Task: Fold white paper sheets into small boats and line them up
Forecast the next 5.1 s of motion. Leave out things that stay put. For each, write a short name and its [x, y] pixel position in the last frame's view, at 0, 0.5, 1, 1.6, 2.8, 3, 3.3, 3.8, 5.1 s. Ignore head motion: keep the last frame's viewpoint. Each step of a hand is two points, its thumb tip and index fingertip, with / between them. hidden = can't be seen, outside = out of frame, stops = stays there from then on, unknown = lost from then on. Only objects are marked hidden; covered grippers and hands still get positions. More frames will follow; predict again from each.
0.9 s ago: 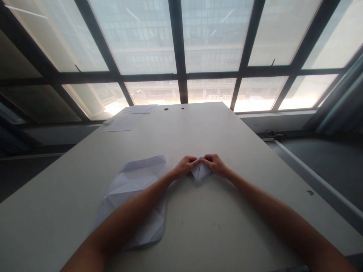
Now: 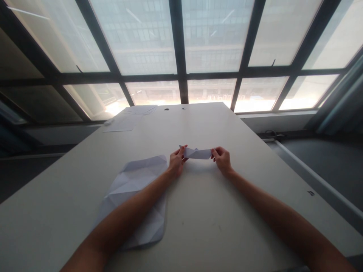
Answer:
white paper boat: [198, 154] [198, 152] [191, 154] [196, 164] [197, 160] [198, 161] [199, 159] [199, 160] [202, 159]
left hand: [184, 146]/[187, 146] [184, 146]/[185, 148] [192, 152]/[192, 151] [187, 147]/[188, 149] [198, 155]/[201, 154] [198, 154]/[202, 154] [198, 158]/[200, 154] [200, 161]/[200, 161] [194, 158]/[196, 154]
right hand: [211, 149]/[212, 153] [214, 147]/[214, 151] [201, 160]/[202, 161] [199, 167]/[205, 170] [198, 164]/[200, 169] [201, 161]/[202, 166] [207, 158]/[209, 164] [204, 159]/[209, 161] [209, 157]/[209, 155]

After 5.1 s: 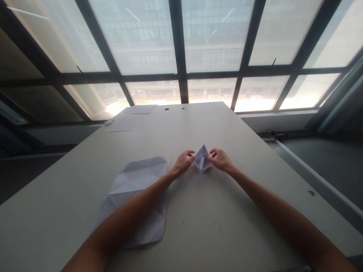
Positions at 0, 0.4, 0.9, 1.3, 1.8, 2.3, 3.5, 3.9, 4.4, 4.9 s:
white paper boat: [202, 159] [201, 159] [203, 155] [210, 141] [216, 130] stops
creased white paper sheet: [136, 194] [136, 194] [136, 194] [136, 194] [136, 194] [136, 194] [176, 170] [205, 171] [201, 170] [200, 166]
left hand: [194, 158]/[196, 153] [186, 152]/[189, 149] [186, 153]/[187, 150] [186, 155]/[188, 151] [187, 158]/[188, 151] [185, 151]/[187, 149] [175, 151]/[180, 149] [200, 175]/[200, 160] [194, 172]/[191, 156] [189, 163]/[191, 163]

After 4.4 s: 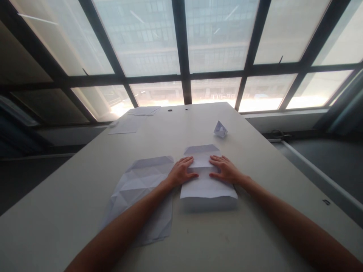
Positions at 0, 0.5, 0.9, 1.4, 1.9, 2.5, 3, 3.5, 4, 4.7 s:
creased white paper sheet: [206, 175] [205, 171] [200, 165] [205, 170] [205, 176] [210, 173] [206, 174] [206, 174] [209, 174] [206, 175]
left hand: [199, 177]/[196, 160] [194, 167]/[196, 167] [186, 155]/[186, 160] [197, 170]/[200, 163] [206, 183]/[206, 165] [208, 172]/[208, 160] [205, 171]/[204, 160] [196, 167]/[192, 157] [204, 173]/[205, 162] [203, 173]/[204, 161]
right hand: [211, 176]/[209, 163] [216, 166]/[213, 166] [218, 159]/[220, 149] [219, 164]/[219, 154] [204, 173]/[204, 161] [213, 167]/[213, 157] [208, 172]/[207, 160] [217, 166]/[220, 156] [217, 165]/[218, 155] [209, 168]/[213, 176]

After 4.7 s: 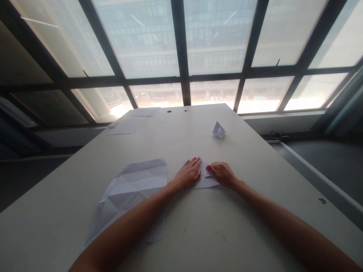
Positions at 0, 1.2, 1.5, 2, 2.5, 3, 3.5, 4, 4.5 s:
left hand: [200, 172]/[202, 160] [200, 168]/[201, 160] [196, 164]/[190, 151] [206, 174]/[208, 162] [203, 174]/[210, 167] [202, 170]/[206, 170] [205, 173]/[204, 161] [204, 174]/[205, 162] [207, 182]/[208, 164]
right hand: [207, 167]/[211, 175] [204, 175]/[200, 164] [205, 173]/[202, 162] [205, 173]/[203, 160] [209, 171]/[203, 161] [210, 168]/[206, 169] [205, 171]/[204, 159] [208, 171]/[205, 163] [211, 166]/[206, 164]

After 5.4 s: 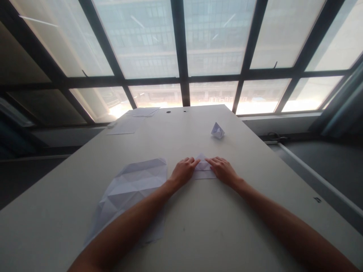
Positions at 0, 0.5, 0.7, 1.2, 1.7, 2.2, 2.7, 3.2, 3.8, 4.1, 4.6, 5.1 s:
left hand: [195, 166]/[200, 161] [206, 176]/[207, 163] [204, 175]/[202, 161] [202, 178]/[201, 161] [197, 166]/[200, 164] [206, 179]/[205, 163] [195, 165]/[197, 161] [199, 170]/[201, 160] [197, 166]/[197, 156] [195, 164]/[196, 161] stops
right hand: [212, 166]/[205, 162] [205, 173]/[204, 161] [205, 173]/[204, 160] [206, 175]/[204, 160] [212, 165]/[204, 164] [207, 171]/[203, 161] [211, 163]/[212, 158] [210, 170]/[213, 163] [211, 164]/[213, 164] [221, 153]/[217, 158] [217, 164]/[217, 158] [216, 166]/[218, 167]

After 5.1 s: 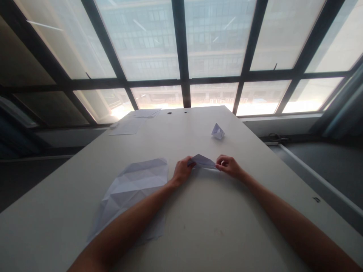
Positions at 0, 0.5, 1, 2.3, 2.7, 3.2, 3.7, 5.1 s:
creased white paper sheet: [202, 162] [203, 162] [203, 161] [202, 158] [202, 160] [205, 154] [205, 153] [208, 152]
left hand: [195, 163]/[196, 160] [196, 163]/[198, 161] [196, 162]/[197, 163] [196, 161]/[194, 163] [196, 160]/[195, 161] [193, 159]/[189, 154] [192, 158]/[188, 159] [192, 156]/[196, 157]
right hand: [216, 166]/[218, 167] [215, 167]/[215, 167] [216, 167]/[216, 165] [217, 160]/[216, 159] [215, 161]/[214, 163] [219, 157]/[219, 159] stops

